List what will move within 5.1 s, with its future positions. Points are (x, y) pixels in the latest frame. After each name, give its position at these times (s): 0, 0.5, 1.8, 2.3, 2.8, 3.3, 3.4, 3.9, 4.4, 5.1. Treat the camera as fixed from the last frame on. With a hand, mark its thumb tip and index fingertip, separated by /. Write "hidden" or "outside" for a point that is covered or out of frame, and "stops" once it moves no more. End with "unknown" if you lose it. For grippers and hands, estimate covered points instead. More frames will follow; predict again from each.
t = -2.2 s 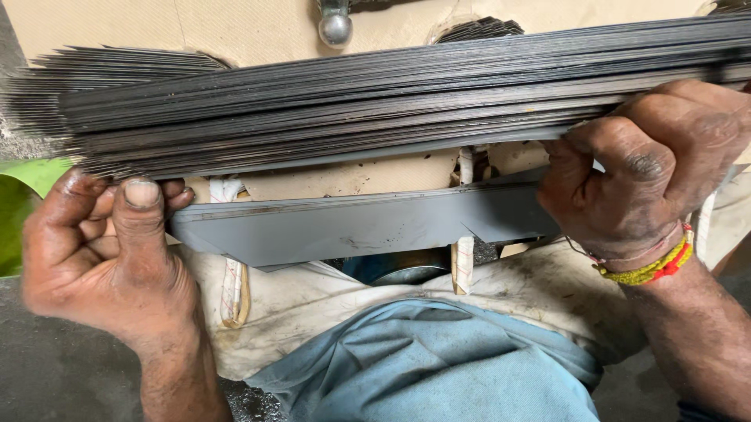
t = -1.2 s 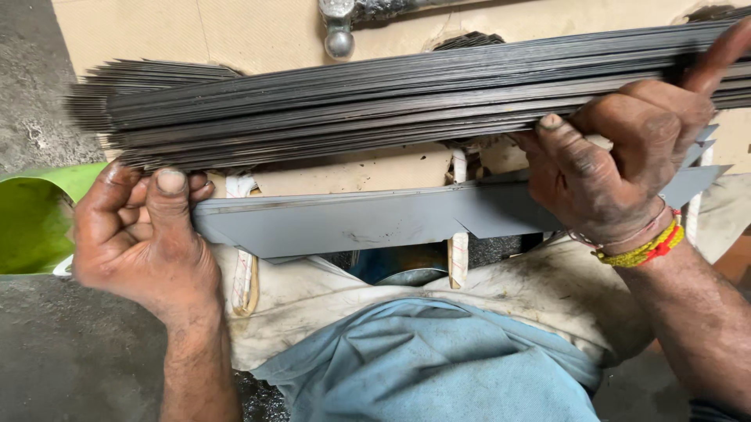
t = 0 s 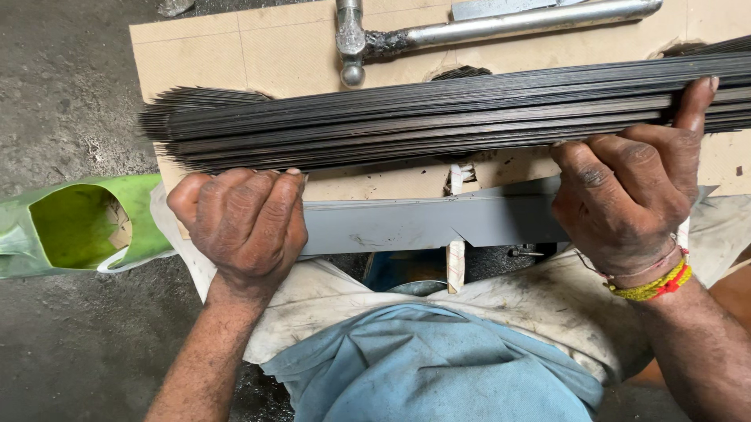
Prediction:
grey notched steel lamination strip: (449, 220) (449, 220) (449, 220) (449, 220) (459, 216) (464, 223) (467, 227) (472, 269) (456, 330) (453, 324)
left hand: (295, 180)/(299, 180) (294, 181)/(293, 181) (245, 201)/(240, 177) (375, 253)/(360, 215) (386, 254)/(380, 198) (385, 258)/(380, 208) (385, 258)/(379, 206) (381, 293)/(382, 247) (371, 358)/(375, 304) (406, 351)/(402, 303)
right hand: (584, 156)/(562, 155) (586, 157)/(571, 157) (621, 168)/(643, 140) (520, 254)/(535, 219) (519, 247)/(516, 200) (522, 259)/(523, 221) (527, 257)/(521, 227) (527, 305)/(517, 271) (514, 355)/(509, 326) (508, 359)/(512, 318)

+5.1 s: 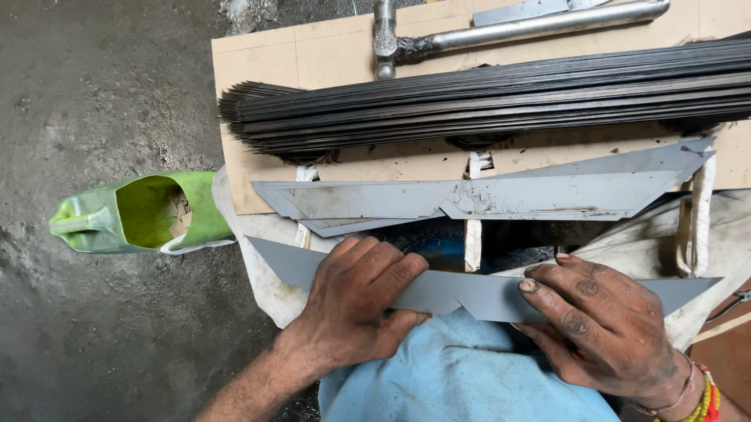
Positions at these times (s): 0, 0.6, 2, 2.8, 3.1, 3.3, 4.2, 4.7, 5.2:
grey notched steel lamination strip: (467, 293) (503, 181) (542, 108) (632, 88) (656, 84) (674, 87) (667, 97) (633, 87) (638, 92)
left hand: (422, 313)/(420, 268) (379, 190)/(378, 168) (639, 130)/(675, 112) (696, 124)/(712, 114) (699, 123)/(707, 119) (682, 128)/(704, 115) (696, 131)/(726, 107) (699, 128)/(740, 102) (725, 110)/outside
right hand: (520, 332)/(523, 286) outside (736, 147)/outside outside outside (750, 142)/outside outside (748, 136)/outside outside

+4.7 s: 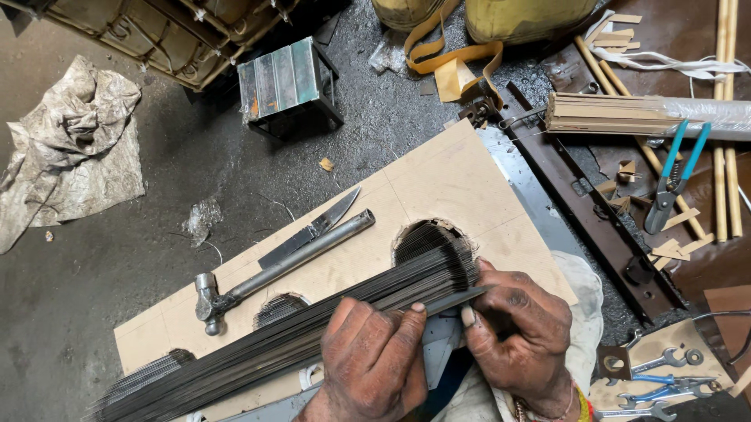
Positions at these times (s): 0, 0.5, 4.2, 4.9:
grey notched steel lamination strip: (293, 368) (291, 376) (298, 352) (290, 363)
left hand: (413, 331)/(421, 309) (412, 321)/(426, 302) outside outside
right hand: (470, 310)/(475, 303) (511, 312)/(514, 301) (458, 303)/(456, 295) (417, 321)/(413, 318)

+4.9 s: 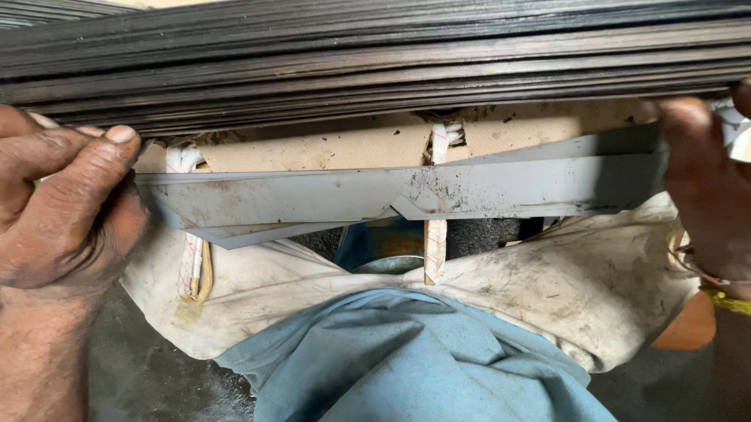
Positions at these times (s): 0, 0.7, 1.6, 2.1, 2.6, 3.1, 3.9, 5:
grey notched steel lamination strip: (434, 108) (409, 108) (357, 94) (252, 119) (273, 101) (285, 93) (321, 65) (311, 77)
left hand: (131, 154)/(132, 149) (138, 145)/(136, 142) (60, 185)/outside (133, 163)/(35, 132) (153, 150)/(39, 119) (149, 140)/(42, 122) (112, 153)/(5, 146) (125, 162)/outside
right hand: (634, 118)/(653, 108) (590, 132)/(606, 127) (309, 125)/(326, 130) (334, 117)/(343, 124) (315, 110)/(307, 129) (334, 114)/(310, 121) (314, 103)/(305, 112) (461, 118)/(479, 99)

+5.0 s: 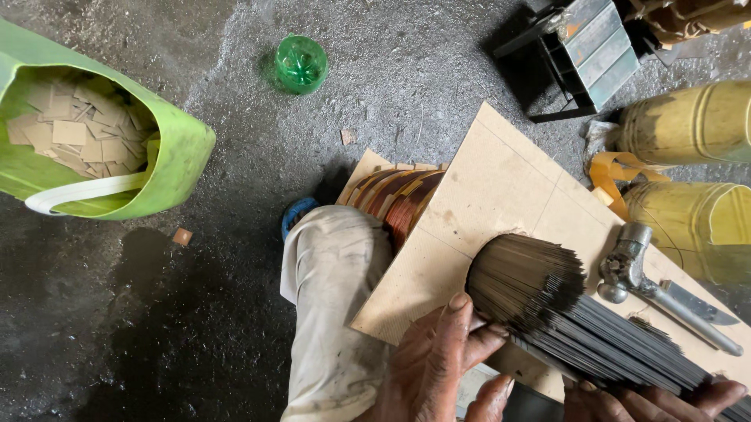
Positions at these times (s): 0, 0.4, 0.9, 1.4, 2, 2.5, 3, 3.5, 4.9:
grey notched steel lamination strip: (634, 396) (633, 397) (643, 404) outside outside (631, 414) (624, 411) hidden hidden
left hand: (505, 376)/(458, 300) (519, 395)/(471, 289) (521, 375)/(488, 275) (494, 354)/(490, 294) (485, 341)/(468, 287) (450, 319)/(431, 274) (437, 322)/(414, 276) outside/(556, 419) outside/(558, 409)
right hand: (590, 392)/(611, 393) (575, 379)/(599, 381) (573, 378)/(609, 387) (559, 374)/(576, 386) (568, 382)/(556, 382) (538, 405)/(540, 396) outside outside outside

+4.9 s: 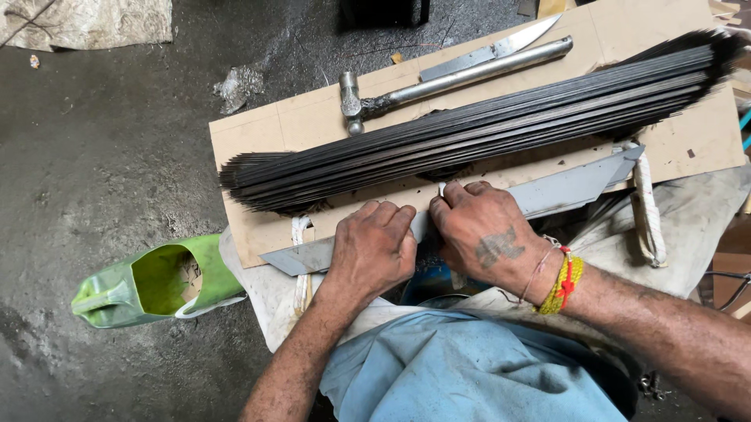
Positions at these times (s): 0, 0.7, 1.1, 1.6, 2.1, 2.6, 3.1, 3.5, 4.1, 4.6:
stained grey notched steel lamination strip: (440, 223) (434, 222) (425, 226) (431, 222) (427, 222) (434, 221) (439, 218) (440, 219) (434, 222) (433, 224)
left hand: (411, 237)/(415, 211) (412, 253)/(395, 215) (403, 263)/(385, 215) (398, 257)/(394, 215) (418, 243)/(401, 211) (414, 244)/(403, 215) (427, 252)/(408, 228) (416, 248)/(408, 221) (401, 256)/(391, 218) (399, 253)/(392, 216)
right hand: (450, 239)/(444, 213) (451, 220)/(434, 187) (473, 251)/(438, 192) (467, 239)/(446, 197) (465, 237)/(448, 203) (489, 236)/(447, 202) (489, 245)/(451, 205) (477, 244)/(451, 206) stops

